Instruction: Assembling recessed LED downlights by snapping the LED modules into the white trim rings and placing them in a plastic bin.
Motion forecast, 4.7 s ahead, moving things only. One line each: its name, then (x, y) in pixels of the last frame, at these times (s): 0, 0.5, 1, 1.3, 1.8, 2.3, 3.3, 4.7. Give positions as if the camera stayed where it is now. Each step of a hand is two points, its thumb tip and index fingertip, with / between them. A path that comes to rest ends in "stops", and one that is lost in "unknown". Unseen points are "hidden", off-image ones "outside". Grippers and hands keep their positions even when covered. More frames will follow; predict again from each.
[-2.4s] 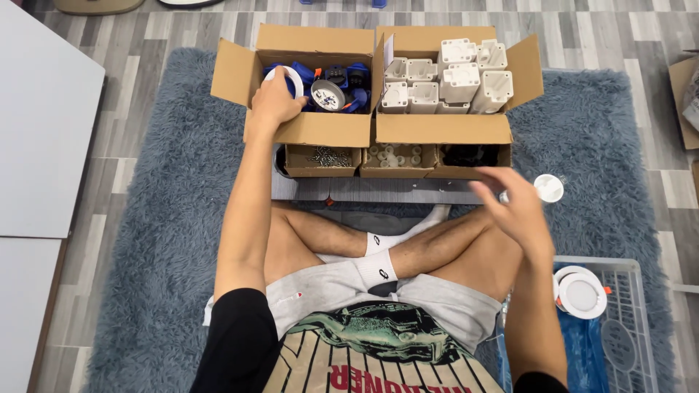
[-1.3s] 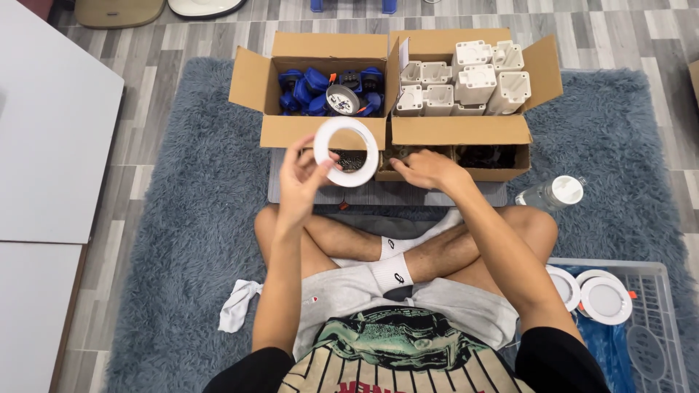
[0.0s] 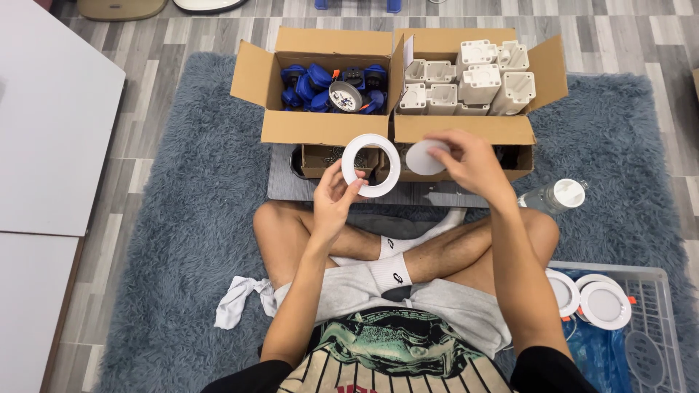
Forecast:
white trim ring: (371, 165) (398, 174) (401, 174) (405, 169) (427, 137) (426, 135) (425, 132) (426, 138)
frosted diffuser disc: (426, 157) (403, 176) (402, 175) (405, 172) (428, 137) (427, 135) (425, 132) (426, 142)
grey LED module with orange clips: (344, 97) (344, 97) (344, 97) (344, 97) (344, 97) (348, 101) (348, 92) (428, 112)
left hand: (360, 181)/(345, 157) (386, 192)/(373, 166) (386, 190)/(374, 164) (398, 178)/(380, 156) (411, 159)/(394, 133) (355, 105)/(345, 87) (341, 83)/(341, 68) (421, 120)/(412, 89)
right hand: (429, 155)/(423, 142) (407, 171)/(413, 154) (403, 173)/(417, 143) (408, 167)/(422, 140) (440, 119)/(437, 113) (442, 118)/(442, 113) (443, 132)/(448, 112) (452, 121)/(449, 101)

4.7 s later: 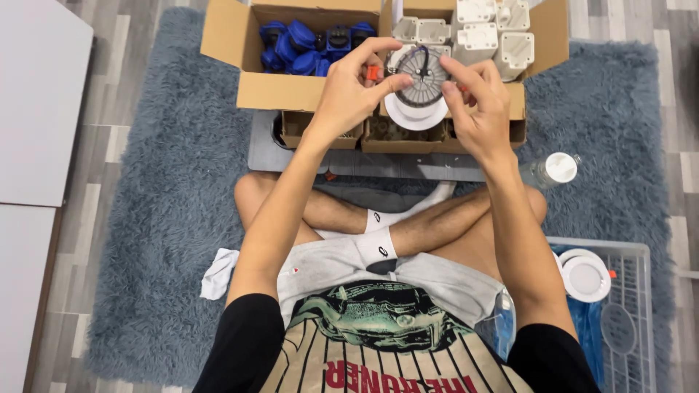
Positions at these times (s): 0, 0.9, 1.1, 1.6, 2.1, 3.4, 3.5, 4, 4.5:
white trim ring: (416, 106) (417, 92) (420, 93) (421, 94) (425, 95) (424, 225) (423, 229) (419, 242) (422, 237)
grey LED module with orange clips: (418, 75) (419, 86) (420, 89) (421, 90) (421, 94) (406, 229) (405, 232) (400, 242) (403, 240)
left hand: (411, 85)/(402, 48) (412, 88)/(404, 73) (412, 90)/(405, 77) (412, 92)/(409, 77) (409, 117)/(434, 71) (410, 267)/(419, 203) (411, 269)/(419, 205) (409, 255)/(413, 208) (413, 261)/(414, 211)
right hand: (445, 87)/(444, 63) (424, 107)/(433, 78) (421, 114)/(433, 78) (422, 117)/(433, 80) (422, 118)/(434, 81) (406, 273)/(432, 177) (406, 278)/(430, 179) (410, 288)/(433, 195) (424, 278)/(432, 192)

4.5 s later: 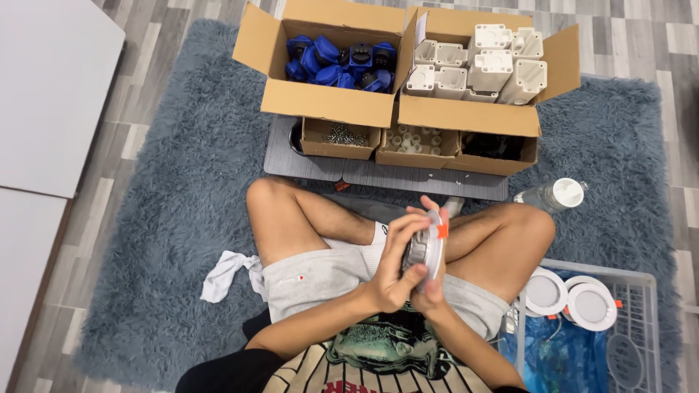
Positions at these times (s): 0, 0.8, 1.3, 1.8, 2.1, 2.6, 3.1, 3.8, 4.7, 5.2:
white trim ring: (435, 249) (499, 276) (584, 299) (563, 295) (562, 314) (581, 320) (560, 313) (560, 322) (571, 300) (413, 264)
frosted diffuser disc: hidden hidden (584, 298) (563, 294) (562, 314) (581, 320) (560, 312) (560, 321) (568, 297) (412, 256)
grey LED module with orange clips: (418, 249) (490, 273) hidden hidden hidden hidden hidden hidden hidden (551, 310)
left hand: (427, 270)/(429, 222) (409, 303)/(421, 283) (362, 389)/(373, 391) (367, 386)/(371, 385) (367, 383)/(373, 381) (399, 353)/(406, 349) (396, 347)/(406, 340) (406, 317)/(411, 312) (422, 297)/(426, 289) (399, 239)/(414, 233)
right hand: (437, 288)/(446, 206) (496, 274)/(505, 248) (587, 312)/(607, 307) (568, 307)/(580, 303) (566, 329)/(580, 325) (586, 336)/(598, 338) (561, 310)/(569, 311) (565, 323)/(574, 322) (571, 305)/(588, 300) (435, 261)/(425, 263)

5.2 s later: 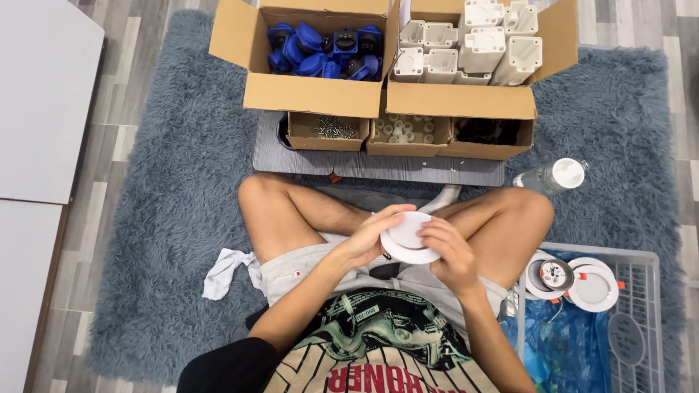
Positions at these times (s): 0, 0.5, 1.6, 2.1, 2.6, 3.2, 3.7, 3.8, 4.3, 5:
white trim ring: (413, 239) (446, 252) (500, 261) (504, 261) (505, 255) (503, 254) (505, 252) (511, 249) stops
frosted diffuser disc: (411, 230) (448, 244) (505, 258) (507, 259) (510, 253) (508, 251) (511, 249) (504, 243) hidden hidden
grey LED module with orange clips: (554, 274) (554, 274) (554, 274) (554, 274) (550, 279) (572, 283) (563, 265) (529, 259) (513, 252) (516, 263)
left hand: (398, 214)/(414, 206) (443, 245)/(446, 219) (500, 246)/(502, 230) (501, 253)/(504, 228) (480, 253)/(482, 231) (473, 250)/(476, 231) (495, 263)/(504, 228) (498, 273)/(511, 230) (486, 254)/(499, 233) (497, 260)/(503, 238)
right hand: (434, 235)/(423, 239) (465, 263)/(449, 251) (506, 255)/(519, 249) (567, 277)/(578, 270) (528, 286)/(547, 278) (556, 290)/(568, 288) (580, 283)/(578, 265) (553, 278)/(544, 253) (522, 275)/(524, 251) (524, 269)/(536, 257)

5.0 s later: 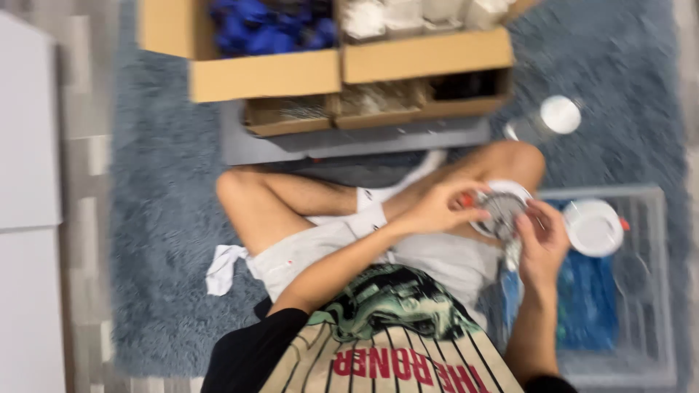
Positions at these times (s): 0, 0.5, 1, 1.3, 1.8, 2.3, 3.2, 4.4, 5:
white trim ring: (503, 205) (503, 205) (503, 205) (503, 205) (503, 205) (499, 203) (510, 212) (439, 249) (431, 237)
grey LED module with orange clips: (501, 214) (502, 195) (501, 194) (494, 202) (496, 206) (497, 207) (498, 214) (428, 237) (417, 232)
left hand: (482, 213)/(487, 188) (489, 199)/(491, 179) (489, 200)/(491, 183) (481, 204)/(484, 181) (483, 210)/(489, 189) (480, 228)/(513, 193) (495, 238)/(511, 192) (434, 265)/(437, 211) (429, 256)/(425, 204)
right hand: (515, 214)/(528, 199) (514, 198)/(523, 186) (513, 199)/(522, 188) (508, 205)/(515, 195) (511, 211)/(517, 199) (508, 209)/(518, 199) (515, 227)/(547, 209) (423, 278)/(458, 193) (426, 262)/(448, 181)

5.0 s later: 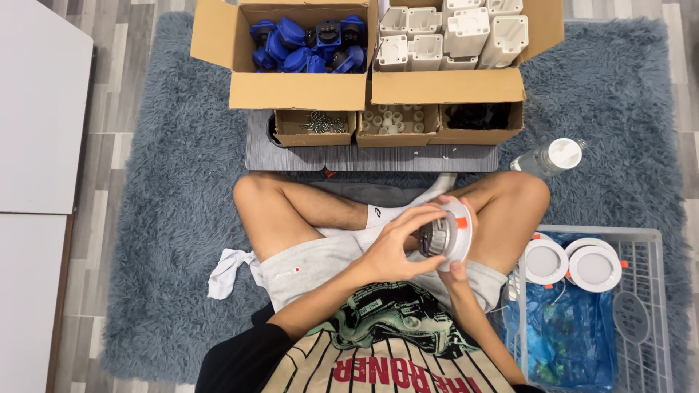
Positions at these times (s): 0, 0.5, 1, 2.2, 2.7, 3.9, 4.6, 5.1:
white trim ring: (454, 234) (444, 215) (367, 206) (281, 234) (281, 234) (281, 234) (281, 234) (292, 240)
frosted diffuser disc: hidden (441, 214) (366, 205) (272, 236) hidden hidden hidden hidden
grey LED module with orange clips: (437, 236) (412, 222) (291, 199) (303, 259) (282, 232) (287, 235) (297, 244) (297, 244)
left hand: (445, 261)/(447, 211) (425, 239)/(418, 197) (284, 195)/(285, 174) (315, 271)/(296, 236) (275, 244)/(265, 234) (278, 248)/(271, 235) (291, 254)/(285, 234) (313, 254)/(293, 229)
right hand: (439, 270)/(465, 199) (470, 223)/(447, 176) (391, 195)/(376, 188) (315, 258)/(305, 235) (291, 227)/(284, 211) (294, 233)/(288, 222) (298, 240)/(293, 230) (298, 243)/(299, 221)

